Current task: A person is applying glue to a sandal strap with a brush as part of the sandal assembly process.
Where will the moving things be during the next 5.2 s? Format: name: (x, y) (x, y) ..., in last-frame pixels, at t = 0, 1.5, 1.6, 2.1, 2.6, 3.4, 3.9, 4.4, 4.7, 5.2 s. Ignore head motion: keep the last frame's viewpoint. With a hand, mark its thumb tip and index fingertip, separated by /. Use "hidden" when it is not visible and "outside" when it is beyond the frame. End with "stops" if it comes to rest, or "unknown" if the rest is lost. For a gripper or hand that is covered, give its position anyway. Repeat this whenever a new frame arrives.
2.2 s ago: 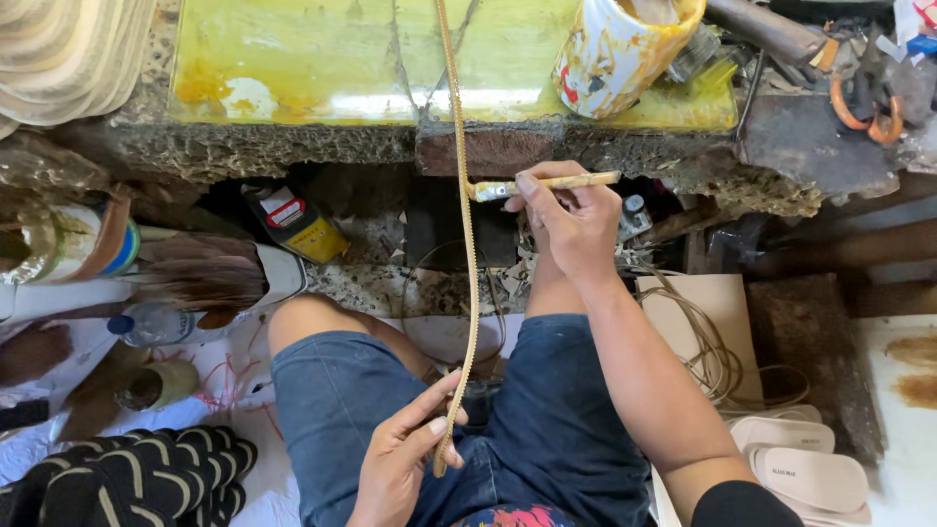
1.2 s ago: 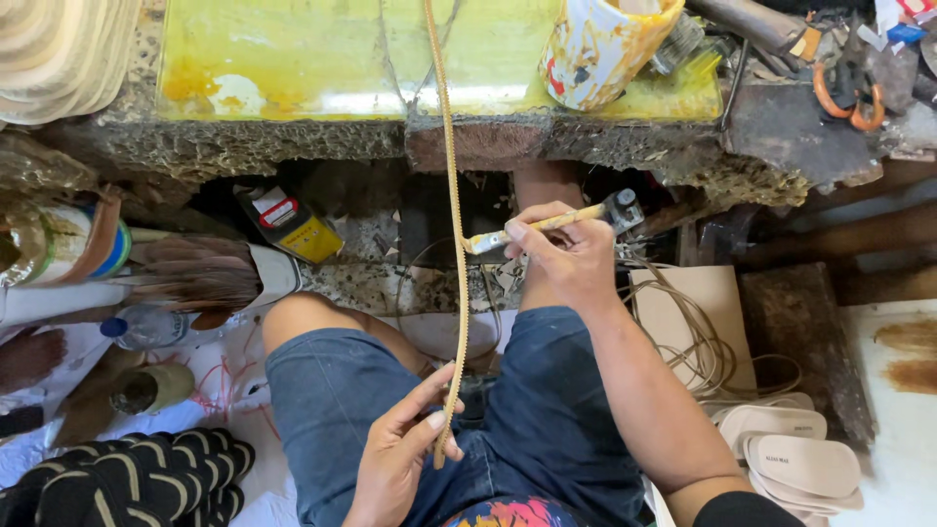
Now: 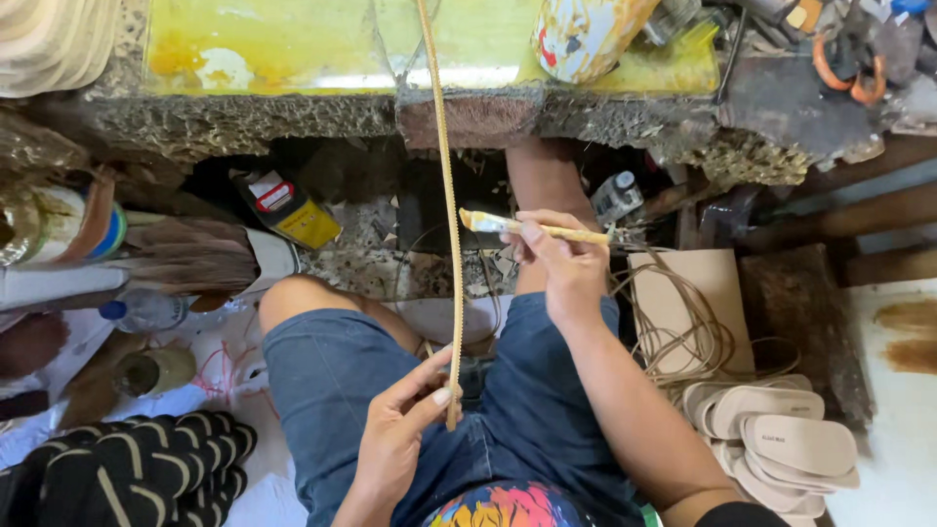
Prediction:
small wooden glue brush: (533, 228) (530, 251) (531, 255) (534, 272) (532, 265) (531, 297) (531, 311) (536, 332) (537, 334) (538, 342)
long thin tan sandal strap: (449, 198) (447, 209) (447, 209) (448, 210) (449, 211) (445, 215) (447, 218) stops
right hand: (526, 227)/(519, 218) (511, 250)/(509, 247) (510, 254)/(509, 251) (512, 269)/(511, 271) (512, 264)/(512, 255) (508, 293)/(508, 290) (505, 310)/(506, 307) (509, 332)/(510, 330) (514, 332)/(514, 332) (513, 339)/(513, 335)

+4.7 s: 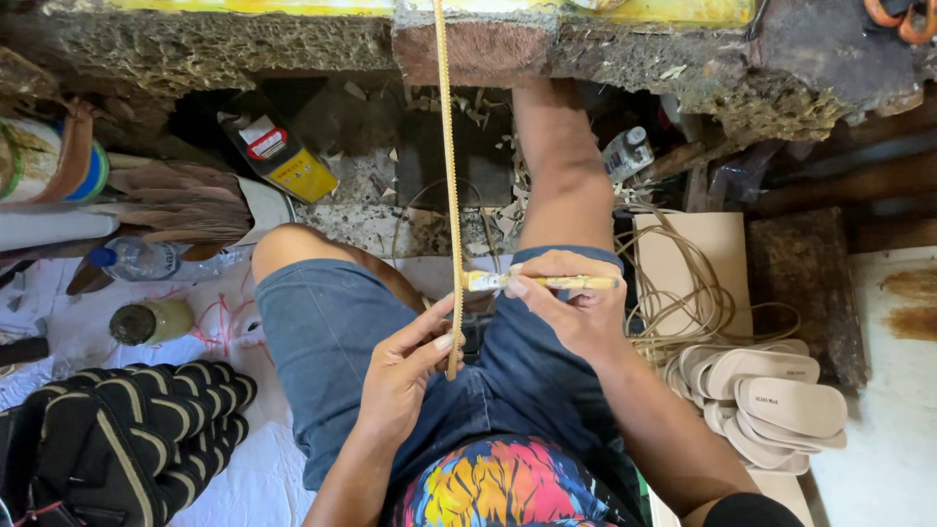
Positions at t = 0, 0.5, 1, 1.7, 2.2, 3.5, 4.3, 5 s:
small wooden glue brush: (539, 281) (539, 289) (536, 309) (539, 299) (537, 300) (472, 256) outside hidden
long thin tan sandal strap: (449, 161) (450, 165) (451, 166) (452, 167) (450, 169) (456, 170) (420, 108) outside
left hand: (448, 339)/(454, 297) (451, 341)/(454, 297) (452, 341)/(455, 299) (450, 342)/(451, 299) (450, 344)/(451, 301) (456, 346)/(458, 309) (456, 338)/(465, 309) (445, 191)/(455, 177)
right hand: (514, 278)/(514, 278) (513, 286)/(513, 282) (508, 307)/(511, 303) (512, 299)/(516, 292) (508, 302)/(512, 297) (464, 280)/(440, 257) (397, 32)/outside unknown

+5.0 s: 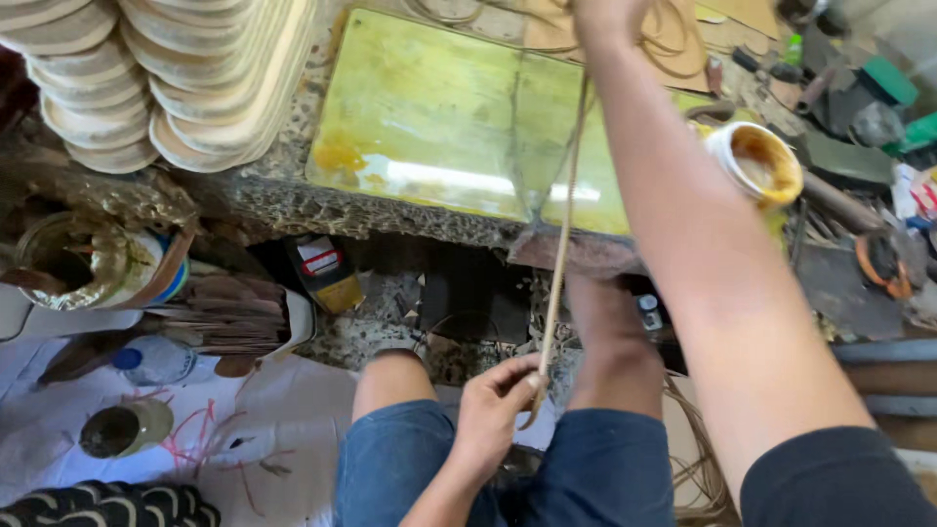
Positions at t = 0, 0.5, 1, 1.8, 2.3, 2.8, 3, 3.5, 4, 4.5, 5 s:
small wooden glue brush: hidden hidden (598, 59) (611, 354) (624, 392) (848, 354) (933, 249) (846, 139) (638, 321) (624, 302) (630, 294)
long thin tan sandal strap: (570, 190) (546, 98) (573, 153) (564, 242) (559, 324) (529, 319) (527, 298) (519, 290) (520, 296) (522, 301) (522, 307)
left hand: (542, 377)/(549, 363) (569, 247)/(568, 243) (564, 267)/(557, 263) (514, 406)/(532, 400) outside/(526, 503) (490, 525)/(492, 487) (469, 520)/(475, 478) (464, 509)/(467, 478) (465, 506)/(469, 464) (470, 510)/(473, 468) (472, 513)/(476, 470)

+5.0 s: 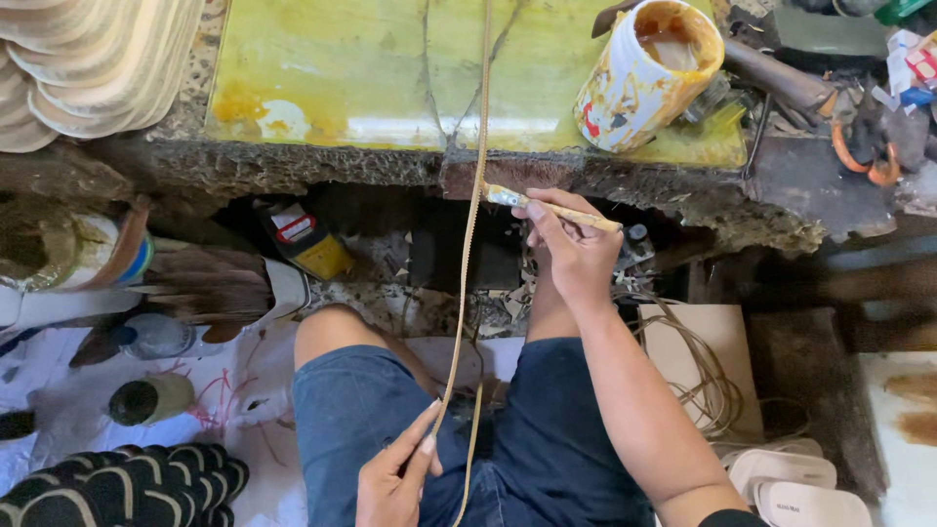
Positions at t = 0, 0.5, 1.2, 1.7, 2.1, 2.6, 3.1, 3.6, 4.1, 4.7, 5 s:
small wooden glue brush: (550, 208) (550, 208) (543, 227) (550, 214) (535, 229) (528, 246) (527, 263) (786, 93) (761, 28) (546, 258) (542, 265)
long thin tan sandal strap: (468, 242) (466, 243) (464, 247) (467, 244) (462, 246) (460, 249) (460, 253) (465, 249) (465, 253) (468, 257) (466, 262)
left hand: (430, 440)/(434, 402) (431, 439)/(436, 402) (434, 442)/(441, 405) (436, 446)/(443, 407) (442, 450)/(443, 409) (442, 449)/(446, 409) (444, 449)/(448, 410) (436, 439)/(450, 428) (435, 439)/(441, 416) (440, 442)/(452, 415) (443, 445)/(453, 418)
right hand: (534, 207)/(528, 199) (532, 204)/(528, 198) (524, 225)/(520, 218) (529, 210)/(530, 199) (512, 230)/(515, 215) (501, 247)/(506, 231) (500, 264)/(501, 249) (761, 71)/(757, 61) (780, 13)/(780, 16) (528, 255)/(527, 240) (520, 263)/(519, 249)

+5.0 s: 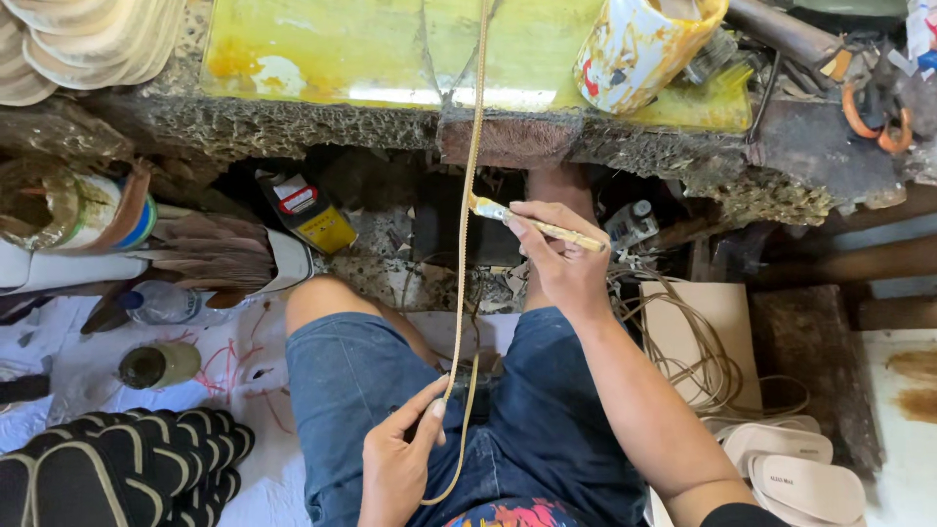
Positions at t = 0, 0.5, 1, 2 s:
small wooden glue brush: (536, 225) (529, 237) (537, 215) (528, 248)
right hand: (514, 224)/(514, 210) (506, 234)/(504, 223) (511, 212)/(512, 201) (500, 249)/(500, 241)

